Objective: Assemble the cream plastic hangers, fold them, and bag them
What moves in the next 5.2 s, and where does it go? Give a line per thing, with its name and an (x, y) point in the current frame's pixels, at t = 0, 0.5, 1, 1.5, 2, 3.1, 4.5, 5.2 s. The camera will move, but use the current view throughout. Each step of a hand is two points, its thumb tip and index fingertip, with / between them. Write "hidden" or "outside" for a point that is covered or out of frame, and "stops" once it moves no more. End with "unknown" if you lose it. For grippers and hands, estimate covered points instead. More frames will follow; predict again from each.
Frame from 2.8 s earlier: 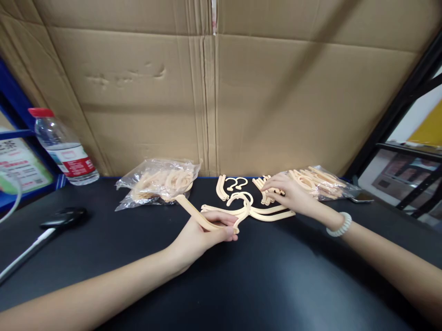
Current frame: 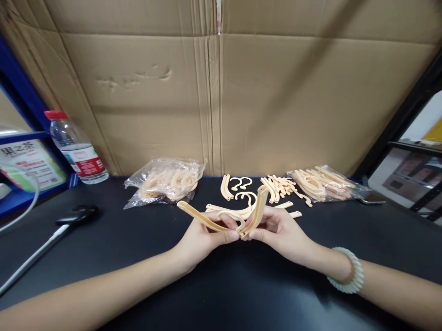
cream plastic hanger arm with hook: (207, 222) (210, 217) (227, 219) (232, 231) (235, 225) (234, 215) (228, 220) (228, 220)
cream plastic hanger arm: (258, 213) (272, 220) (275, 218) (277, 227) (274, 222) (273, 216) stops
cream plastic hanger hook: (247, 182) (247, 182) (247, 182) (247, 182) (247, 182) (247, 182) (248, 181) (260, 167)
left hand: (244, 237)/(239, 235) (241, 225)/(231, 222) (227, 210)/(218, 214) (220, 214)/(222, 216) (229, 240)/(239, 239) (235, 242)/(241, 238) (221, 191)/(222, 190) (225, 180)/(223, 175)
right hand: (244, 236)/(246, 229) (253, 233)/(262, 228) (286, 219)/(283, 215) (288, 224)/(288, 223) (285, 219)/(290, 223) (291, 204)/(298, 210) (258, 181)/(253, 184) (262, 164)/(259, 168)

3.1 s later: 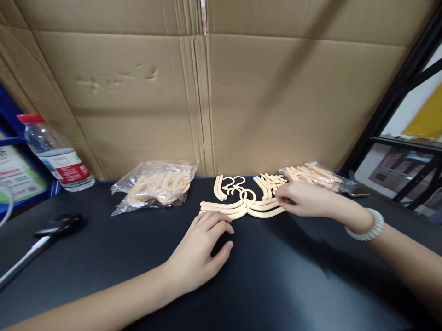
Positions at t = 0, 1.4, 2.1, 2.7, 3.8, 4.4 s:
cream plastic hanger arm: (215, 188) (215, 188) (210, 183) (227, 221) (223, 221) (227, 230)
cream plastic hanger hook: (239, 180) (240, 181) (250, 166) (256, 210) (260, 204) (260, 206)
left hand: (228, 243)/(235, 238) (214, 192)/(215, 191) (218, 181)/(216, 176) (239, 225)/(229, 223) (234, 223)/(226, 226) (238, 232)/(228, 233)
right hand: (283, 202)/(289, 207) (251, 180)/(246, 183) (253, 164)/(251, 167) (252, 212)/(250, 203) (250, 219)/(247, 221) (249, 221)/(253, 222)

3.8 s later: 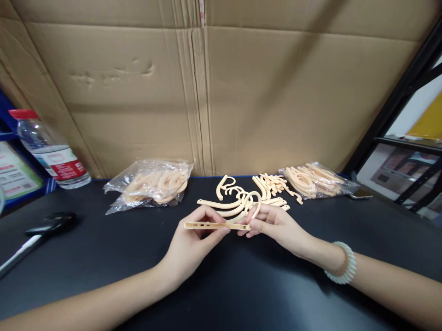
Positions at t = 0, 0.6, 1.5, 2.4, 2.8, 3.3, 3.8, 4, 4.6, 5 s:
cream plastic hanger arm: (216, 225) (221, 235) (218, 235) (205, 222) (200, 220) (195, 222) (200, 222) (199, 222) (201, 225) (199, 226)
cream plastic hanger hook: (256, 208) (256, 210) (254, 218) (247, 215) (241, 214) (237, 216) (233, 213) (233, 217) (232, 227) (231, 227)
cream plastic hanger arm: (262, 188) (262, 188) (262, 188) (262, 188) (262, 187) (265, 183) (252, 186) (261, 199) (260, 211) (260, 213)
left hand: (230, 226)/(220, 229) (233, 235)/(223, 237) (235, 237)/(226, 242) (241, 232)/(238, 228) (237, 228)/(236, 224) (237, 229)/(232, 226) (240, 235)/(232, 232) (240, 236)/(233, 233) (241, 245)/(236, 242) (239, 244)/(235, 242)
right hand: (247, 222)/(243, 223) (245, 224)/(249, 225) (244, 231)/(251, 231) (265, 195)/(258, 195) (261, 196)/(256, 201) (271, 179)/(265, 176) (255, 210)/(253, 199) (248, 221)/(245, 216) (243, 236)/(240, 229) (241, 238)/(240, 230)

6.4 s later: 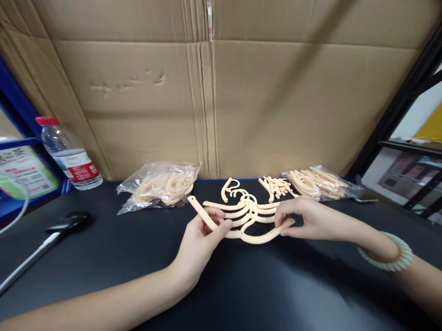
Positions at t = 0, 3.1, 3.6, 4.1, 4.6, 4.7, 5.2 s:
cream plastic hanger arm: (212, 225) hidden (227, 234) (227, 234) hidden hidden hidden
cream plastic hanger arm: (269, 236) hidden (279, 226) (279, 226) hidden hidden hidden
cream plastic hanger arm: (224, 191) (224, 191) (223, 187) (223, 178) (218, 228) stops
cream plastic hanger hook: (235, 185) (235, 185) (234, 182) (258, 159) (256, 217) (259, 218) (262, 202)
left hand: (232, 219)/(225, 217) (229, 233)/(239, 229) (230, 187)/(227, 181) (227, 186)/(226, 180) (239, 228)/(226, 230) (240, 233)/(228, 231) (240, 236)/(231, 232)

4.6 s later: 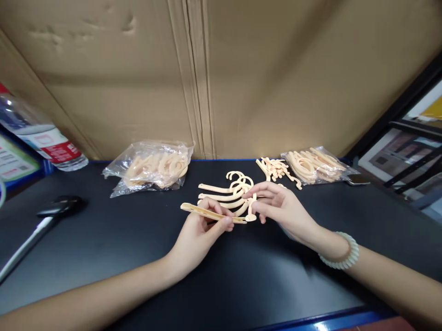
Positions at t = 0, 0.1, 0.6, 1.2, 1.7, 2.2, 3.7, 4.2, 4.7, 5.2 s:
cream plastic hanger arm: (213, 215) (215, 216) (212, 215) (213, 218) (219, 228) (215, 224) (215, 221) (215, 207) (207, 202) (207, 206)
cream plastic hanger hook: (252, 206) (254, 206) (257, 190) (257, 202) (252, 205) (252, 203) (253, 205) (248, 203) (244, 199) (240, 201)
left hand: (234, 217)/(221, 218) (235, 221)/(223, 219) (235, 223)/(226, 219) (235, 224)/(230, 223) (236, 229)/(233, 228) (237, 229)/(231, 230) (240, 228)/(233, 228) (241, 226)/(233, 219) (237, 218)/(229, 216) (238, 221)/(233, 215)
right hand: (253, 204)/(252, 195) (250, 211)/(251, 196) (253, 211)/(253, 186) (247, 218)/(245, 218) (243, 221)/(247, 221) (243, 218)/(246, 214) (242, 217)/(246, 220) (239, 219)/(237, 216) (272, 175)/(264, 181) (278, 162)/(272, 160)

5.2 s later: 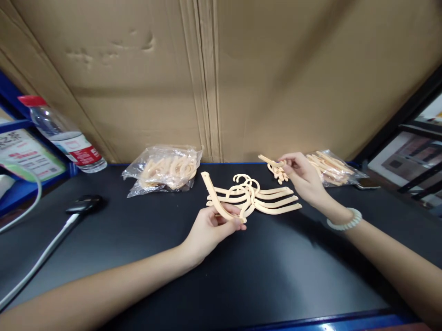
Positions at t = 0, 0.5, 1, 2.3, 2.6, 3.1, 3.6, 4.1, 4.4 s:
cream plastic hanger arm with hook: (231, 206) (231, 206) (231, 206) (231, 206) (231, 206) (231, 206) (231, 206) (223, 197) (216, 187)
cream plastic hanger arm: hidden hidden hidden hidden (241, 214) (241, 214) (241, 214) (225, 201) (216, 192)
cream plastic hanger arm: (218, 205) (212, 212) (213, 215) (211, 208) (220, 213) (234, 229) (237, 224) (225, 212) (218, 202)
cream plastic hanger hook: (247, 201) (240, 207) (238, 210) (247, 198) (252, 199) (253, 202) (254, 198) (245, 188) (237, 176)
cream plastic hanger: (248, 188) (248, 188) (248, 188) (248, 188) (248, 188) (248, 188) (248, 188) (240, 182) (233, 174)
cream plastic hanger: (251, 192) (251, 192) (251, 192) (251, 192) (251, 192) (251, 192) (251, 192) (243, 185) (235, 178)
left hand: (245, 220)/(240, 215) (244, 221)/(236, 219) (246, 225)/(243, 222) (238, 212)/(230, 215) (226, 206)/(218, 206) (233, 232)/(244, 231) (230, 225)/(240, 227) (234, 228)/(243, 218) (233, 228)/(243, 217)
right hand: (283, 166)/(277, 164) (265, 194)/(261, 193) (253, 209)/(249, 207) (277, 216)/(278, 211) (285, 218)/(282, 220) (295, 213)/(287, 218) (259, 224)/(263, 188) (250, 204)/(250, 184) (241, 192)/(243, 176)

